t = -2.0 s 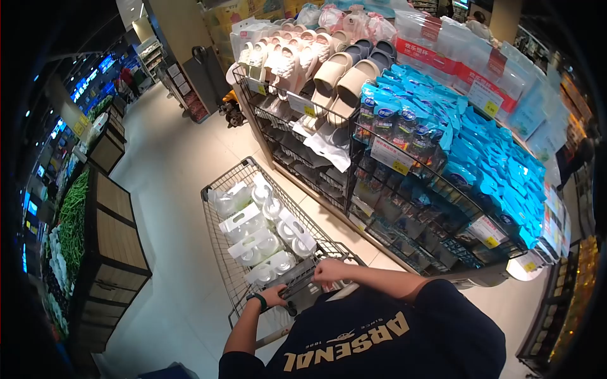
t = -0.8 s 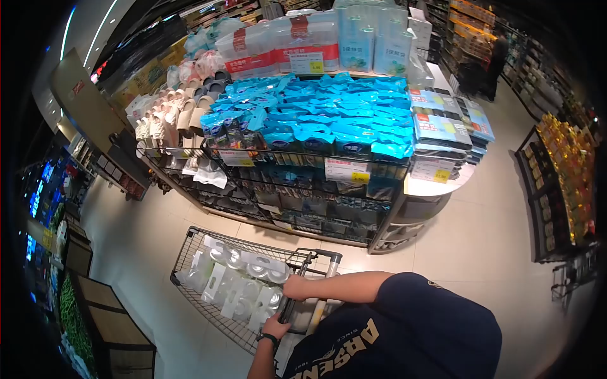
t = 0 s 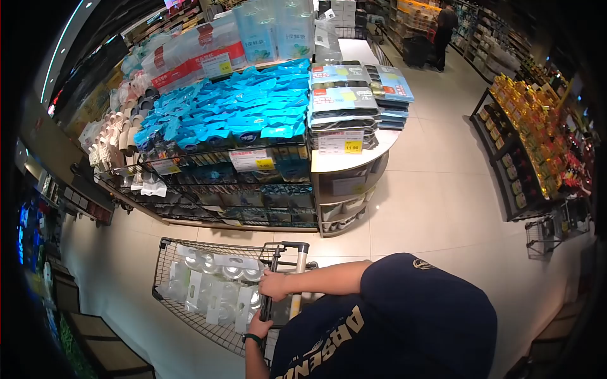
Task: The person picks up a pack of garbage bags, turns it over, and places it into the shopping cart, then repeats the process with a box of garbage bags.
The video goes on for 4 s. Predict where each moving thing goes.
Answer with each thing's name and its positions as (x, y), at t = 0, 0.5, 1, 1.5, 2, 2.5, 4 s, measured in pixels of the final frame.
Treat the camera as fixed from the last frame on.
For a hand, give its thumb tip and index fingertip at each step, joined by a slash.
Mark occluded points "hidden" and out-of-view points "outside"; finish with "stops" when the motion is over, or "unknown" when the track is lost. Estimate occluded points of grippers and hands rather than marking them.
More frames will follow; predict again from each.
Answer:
wire shopping cart: (224, 287) (256, 287) (278, 283) (275, 281) (273, 280) (276, 276) (278, 283)
blue-grey pack of garbage bag rolls: (343, 99) (343, 99) (343, 99) (343, 99) (343, 99) (340, 97) (368, 218)
left hand: (272, 322)/(268, 314) (310, 314)/(304, 309) (339, 301)/(331, 296) (342, 294)/(332, 286) (343, 287)/(333, 280) (346, 280)/(335, 277) (368, 226)/(363, 224)
right hand: (276, 298)/(270, 293) (341, 271)/(341, 265) (358, 241)/(365, 238) (380, 135)/(374, 133) (380, 99)/(373, 106) (361, 95)/(360, 103) (386, 213)/(376, 213)

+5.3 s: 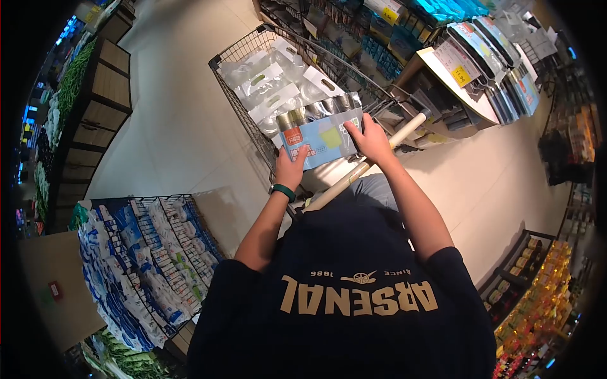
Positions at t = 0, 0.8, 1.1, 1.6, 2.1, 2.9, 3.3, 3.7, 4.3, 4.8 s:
blue-grey pack of garbage bag rolls: (322, 130) (318, 143) (321, 145) (321, 144) (320, 145) (318, 146) (317, 149) (314, 155) (348, 150) (383, 156)
left hand: (305, 145)/(298, 145) (276, 154)/(287, 157) (277, 154)/(290, 160) (277, 151)/(290, 159) (277, 151)/(291, 157) (275, 153)/(288, 160) (275, 155)/(288, 162) (272, 161)/(284, 164) (305, 174)/(302, 159) (356, 163)/(364, 147)
right hand: (347, 123)/(359, 120) (358, 129)/(358, 135) (361, 132)/(362, 137) (367, 132)/(364, 131) (368, 134)/(364, 129) (357, 137)/(359, 136) (344, 148)/(354, 135) (337, 165)/(347, 143) (357, 169)/(363, 146) (418, 163)/(437, 137)

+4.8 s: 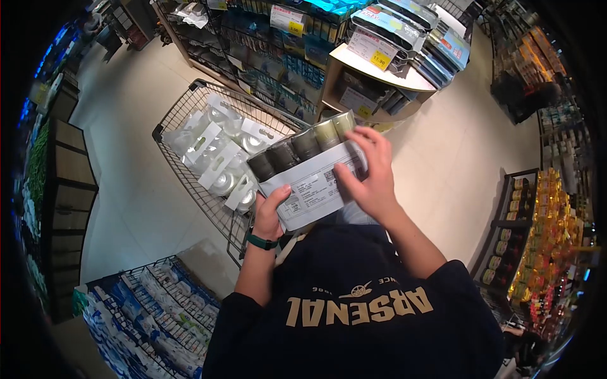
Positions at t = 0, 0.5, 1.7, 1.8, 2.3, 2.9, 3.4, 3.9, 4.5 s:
blue-grey pack of garbage bag rolls: (308, 172) (359, 153) (388, 122) (393, 114) (421, 70) outside outside outside outside
left hand: (285, 188)/(290, 169) (336, 148)/(331, 145) (367, 119)/(362, 121) (370, 113)/(365, 114) (405, 74)/(394, 65) outside outside outside unknown
right hand: (342, 167)/(351, 135) (380, 148)/(371, 144) (407, 119)/(402, 113) (412, 111)/(407, 103) (443, 74)/(438, 69) outside outside outside outside

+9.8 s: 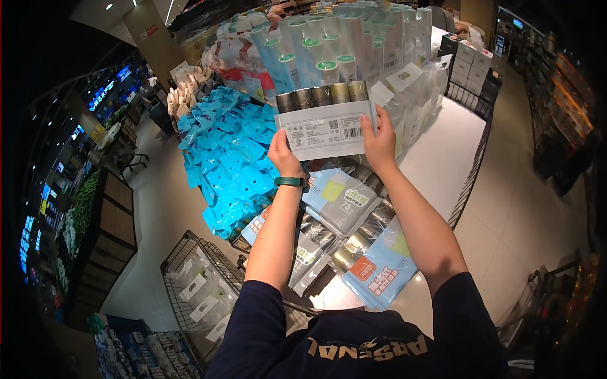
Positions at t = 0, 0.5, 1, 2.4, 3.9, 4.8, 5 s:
blue-grey pack of garbage bag rolls: (325, 121) (325, 121) (325, 121) (325, 97) (223, 330) stops
left hand: (278, 131)/(289, 128) (280, 131)/(289, 128) (280, 131)/(290, 128) (253, 132)/(253, 121) (225, 339)/(214, 335) (255, 321)/(256, 309) (300, 324)/(301, 304)

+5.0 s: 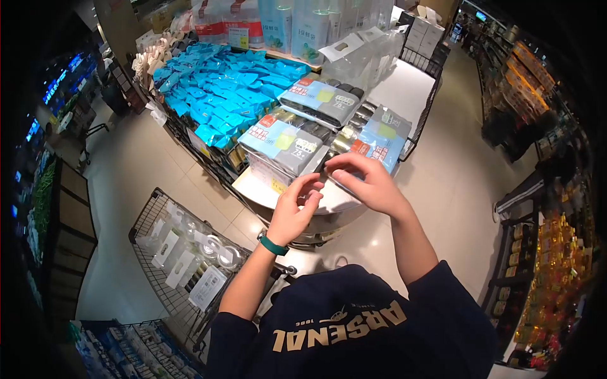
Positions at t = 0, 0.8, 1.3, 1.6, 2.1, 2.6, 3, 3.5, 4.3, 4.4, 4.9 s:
blue-grey pack of garbage bag rolls: (376, 135) (393, 104) (313, 74) stops
left hand: (320, 196)/(317, 176) (380, 120)/(363, 101) (294, 83)/(288, 82) (288, 84)/(281, 79) (279, 83)/(284, 82) (282, 83)/(286, 84) (295, 83)/(290, 82) stops
right hand: (339, 175)/(332, 166) (426, 105)/(413, 97) (344, 74)/(343, 78) (348, 79)/(354, 74) stops

